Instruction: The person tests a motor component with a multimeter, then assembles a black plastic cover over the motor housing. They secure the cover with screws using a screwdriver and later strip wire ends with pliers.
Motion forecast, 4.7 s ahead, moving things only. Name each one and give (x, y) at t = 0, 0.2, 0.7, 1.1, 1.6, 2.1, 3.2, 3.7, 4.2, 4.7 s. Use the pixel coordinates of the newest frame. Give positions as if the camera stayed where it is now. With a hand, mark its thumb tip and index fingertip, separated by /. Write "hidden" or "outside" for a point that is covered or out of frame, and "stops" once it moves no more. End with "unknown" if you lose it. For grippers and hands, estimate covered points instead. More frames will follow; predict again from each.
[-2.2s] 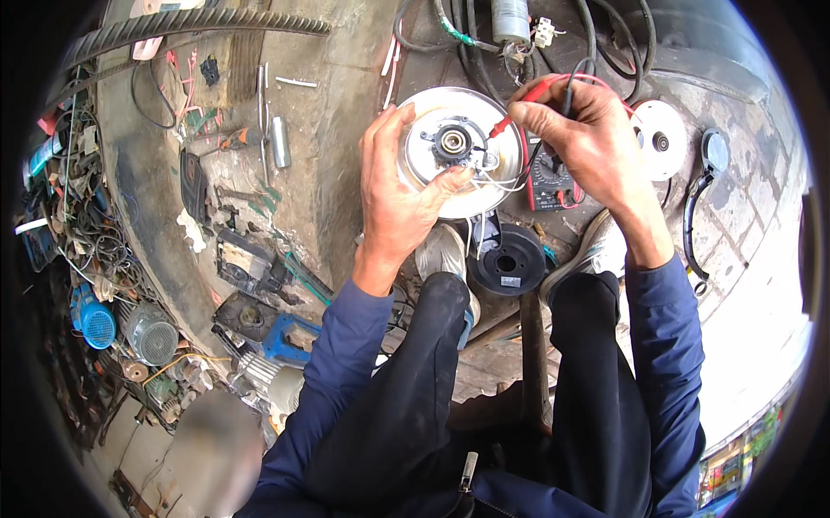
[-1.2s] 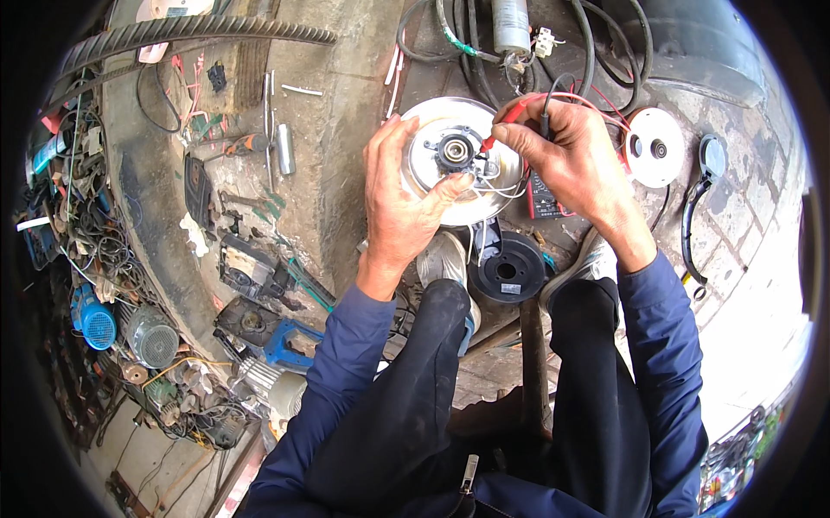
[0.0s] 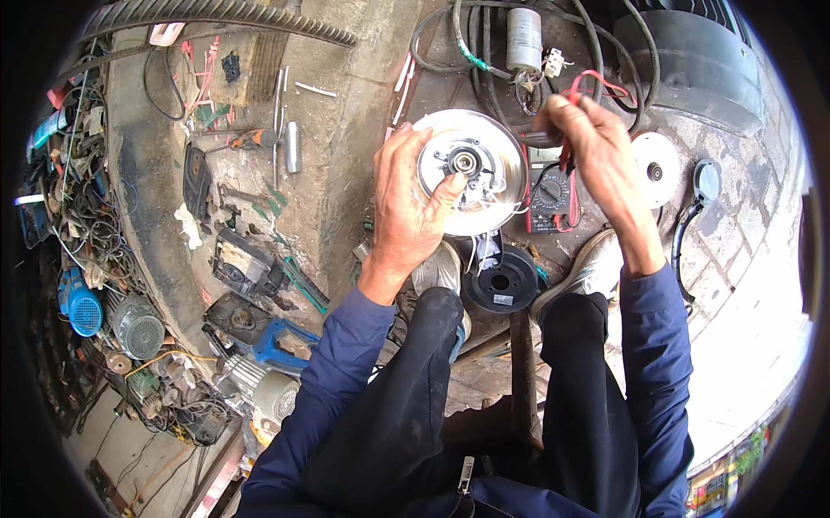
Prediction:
steel electric kettle body with exposed wiring: (467, 172) (467, 171) (466, 171) (466, 172) (464, 171) (463, 172) (457, 164) (450, 167) stops
red multimeter probe: (569, 129) (561, 105) (647, 110) (536, 205) (527, 213) (517, 225) (496, 238) (496, 239) (487, 241) (486, 241)
black multimeter probe: hidden hidden hidden (529, 211) hidden hidden hidden hidden (550, 200) (513, 148)
left hand: (464, 180)/(427, 132) (462, 176)/(425, 129) (469, 181)/(425, 129) (474, 188)/(425, 126) (472, 186)/(425, 125) (469, 185)/(426, 128) (482, 235)/(488, 203) (483, 234)/(485, 205) stops
right hand: (545, 104)/(534, 126) (541, 106)/(537, 125) (629, 104)/(599, 116) (525, 207)/(519, 198) (514, 222)/(509, 203) (507, 240)/(501, 215) (500, 261)/(477, 215) (500, 253)/(490, 219) (550, 206)/(545, 188) (541, 126)/(523, 136)

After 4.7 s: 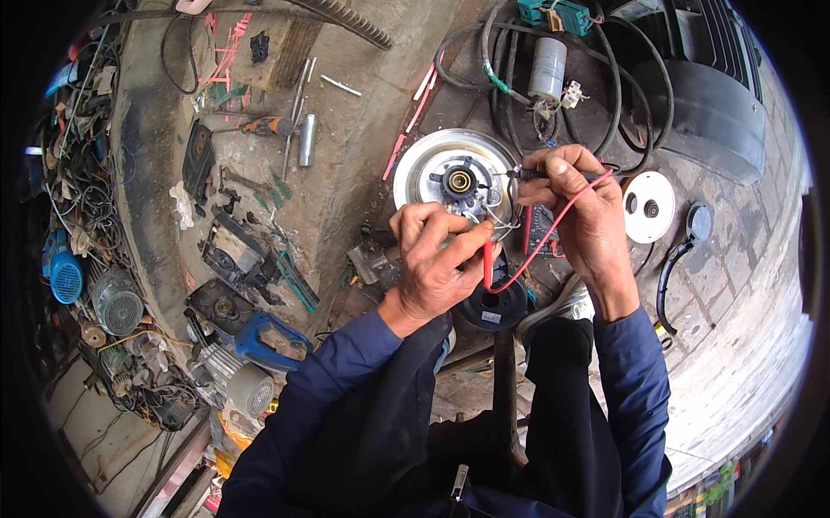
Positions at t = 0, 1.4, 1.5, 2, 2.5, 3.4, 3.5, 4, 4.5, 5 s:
black multimeter probe: (529, 174) (525, 158) (523, 159) (521, 153) (517, 154) (518, 150) (516, 152) stops
left hand: (491, 248)/(493, 229) (494, 240)/(496, 229) (496, 239)/(496, 228) (498, 240)/(497, 227) (495, 235)/(493, 220) (495, 236)/(493, 221) (495, 236)/(493, 221) (494, 233)/(493, 220) stops
right hand: (559, 156)/(540, 163) (505, 157)/(497, 151) (510, 158)/(513, 155) (516, 153)/(515, 148) (511, 153)/(507, 149) (516, 148)/(506, 143) (508, 153)/(501, 149) stops

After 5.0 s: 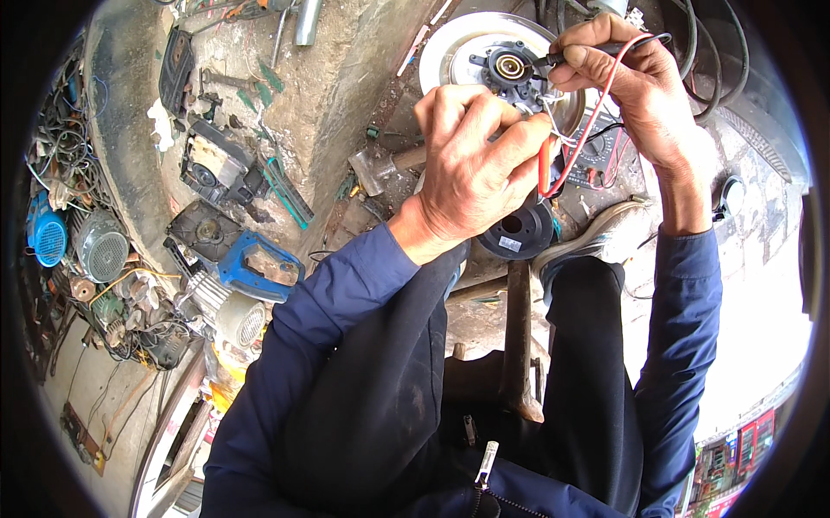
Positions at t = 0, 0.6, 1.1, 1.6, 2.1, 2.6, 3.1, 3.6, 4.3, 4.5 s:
red multimeter probe: (543, 163) (544, 162) (543, 162) (541, 165) (538, 167) (531, 170) (525, 169) (525, 171) (557, 147) (606, 145)
black multimeter probe: (577, 54) (577, 54) (578, 55) (577, 56) (572, 56) (573, 59) (633, 71) (591, 192) (581, 207) (638, 187)
left hand: (539, 141)/(549, 125) (544, 146)/(550, 128) (540, 143)/(548, 127) (540, 145)/(547, 128) (539, 145)/(547, 126) (534, 150)/(544, 127) (534, 150)/(543, 130) (526, 155)/(542, 128) (529, 157)/(530, 117) (511, 158)/(503, 117)
right hand: (574, 48)/(558, 45) (576, 48)/(574, 46) (572, 43)/(559, 42) (575, 50)/(560, 46) (574, 56)/(565, 56) (564, 56)/(560, 59) (625, 63)/(615, 60) (577, 205)/(561, 170) (545, 189)/(561, 166) (613, 166)/(624, 150)

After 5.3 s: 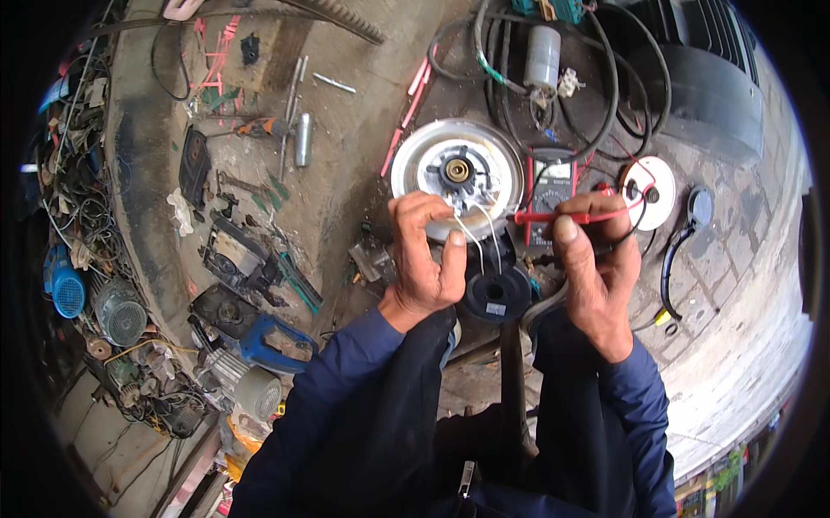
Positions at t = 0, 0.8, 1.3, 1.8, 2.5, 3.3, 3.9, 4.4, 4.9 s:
red multimeter probe: (547, 218) (559, 206) (550, 212) (524, 219) (533, 213) (491, 200) (446, 212) (439, 215) (438, 215)
black multimeter probe: (560, 258) (574, 241) (571, 250) (552, 249) (561, 249) (521, 220) (524, 196) stops
left hand: (455, 234)/(445, 208) (440, 231)/(427, 204) (444, 233)/(433, 209) (445, 232)/(437, 205) (445, 230)/(437, 209) (471, 232)/(460, 208) (461, 218)/(450, 210) (453, 216)/(444, 208) (453, 216)/(442, 208)
right hand: (560, 223)/(561, 208) (556, 215)/(561, 205) (553, 214)/(557, 203) (525, 224)/(531, 212) (543, 217)/(543, 204) (486, 217)/(496, 198) (518, 190)/(511, 183) (515, 194)/(511, 183) (510, 194)/(506, 187)

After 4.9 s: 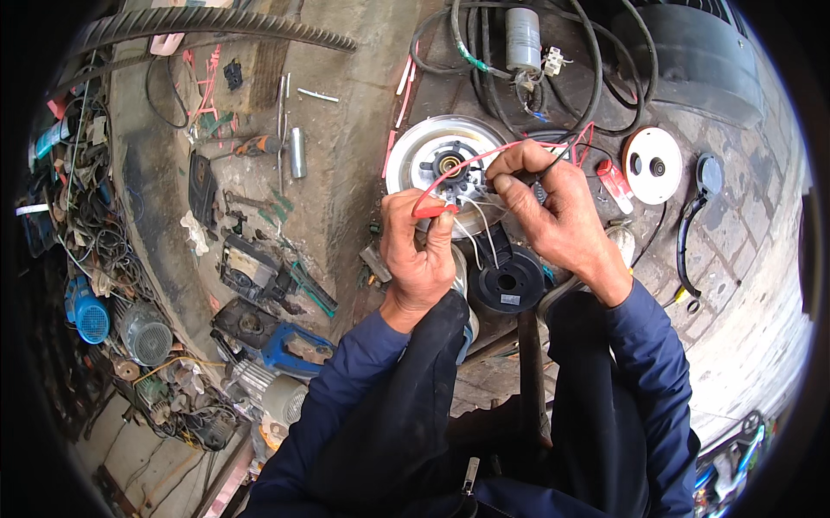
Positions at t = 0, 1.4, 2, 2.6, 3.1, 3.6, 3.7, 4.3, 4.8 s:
red multimeter probe: (433, 211) (446, 212) (451, 224) (451, 211) (453, 210) (456, 209) (456, 210) (459, 210) (545, 224)
black multimeter probe: (511, 185) (497, 185) (527, 200) (529, 201) (530, 199) (531, 198) (530, 197) (532, 220) (472, 224)
left hand: (448, 211)/(436, 203) (446, 208)/(435, 202) (458, 213)/(448, 205) (454, 209)/(443, 200) (458, 207)/(445, 200) (458, 205)/(445, 199) (458, 205)/(445, 198) (464, 208)/(449, 200) (473, 216)/(452, 194)
right hand: (500, 182)/(496, 176) (489, 194)/(484, 176) (507, 209)/(510, 194) (508, 206)/(511, 192) (510, 202)/(511, 190) (509, 202)/(512, 190) (508, 201)/(510, 190) (515, 211)/(515, 187) (475, 233)/(480, 208)

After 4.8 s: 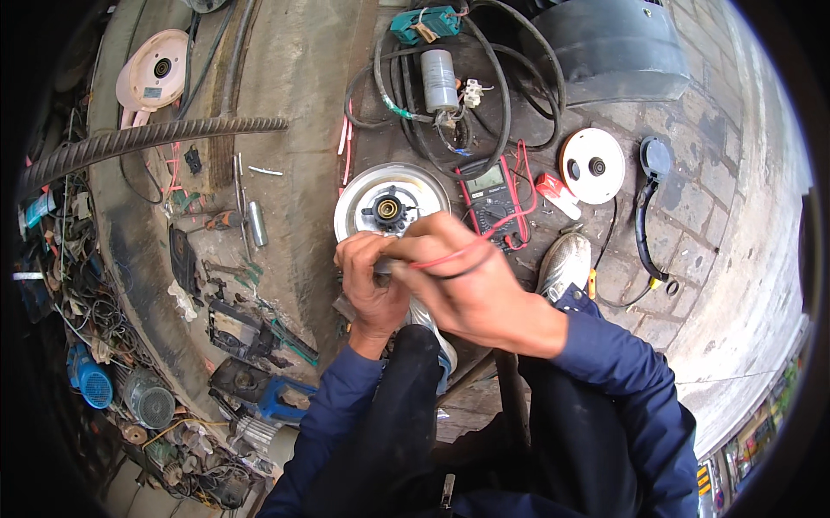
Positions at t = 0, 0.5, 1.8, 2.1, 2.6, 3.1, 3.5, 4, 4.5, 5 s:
steel electric kettle body with exposed wiring: (392, 212) (392, 216) (396, 206) (391, 201) (403, 199) (402, 199) (397, 202) (407, 235) (394, 252) (392, 261)
red multimeter probe: (412, 265) (592, 284) (582, 284) (582, 284) (582, 284) (582, 284) (582, 284) (582, 284) (582, 284) hidden
black multimeter probe: (396, 268) (604, 273) hidden hidden hidden hidden hidden hidden hidden hidden
round black plastic cover: (471, 309) (471, 309) (471, 309) (471, 309) (471, 309) (471, 309) (471, 309) (471, 309) (474, 303) (501, 244)
left hand: (412, 257)/(390, 241) (400, 251)/(393, 237) (408, 315)/(401, 284) (413, 301)/(402, 277) (397, 296)/(388, 282) (395, 297)/(387, 281) (395, 303)/(388, 286) (414, 322)/(407, 303) (411, 327)/(411, 312) (410, 341)/(401, 313)
right hand: (400, 275)/(399, 253) (612, 248)/(604, 255) (402, 278)/(423, 266) (386, 271)/(413, 261) (457, 247)/(470, 242) (478, 207)/(476, 200) (466, 208)/(463, 196) (499, 275)/(502, 255) (496, 295)/(504, 275) (538, 232)/(544, 231)

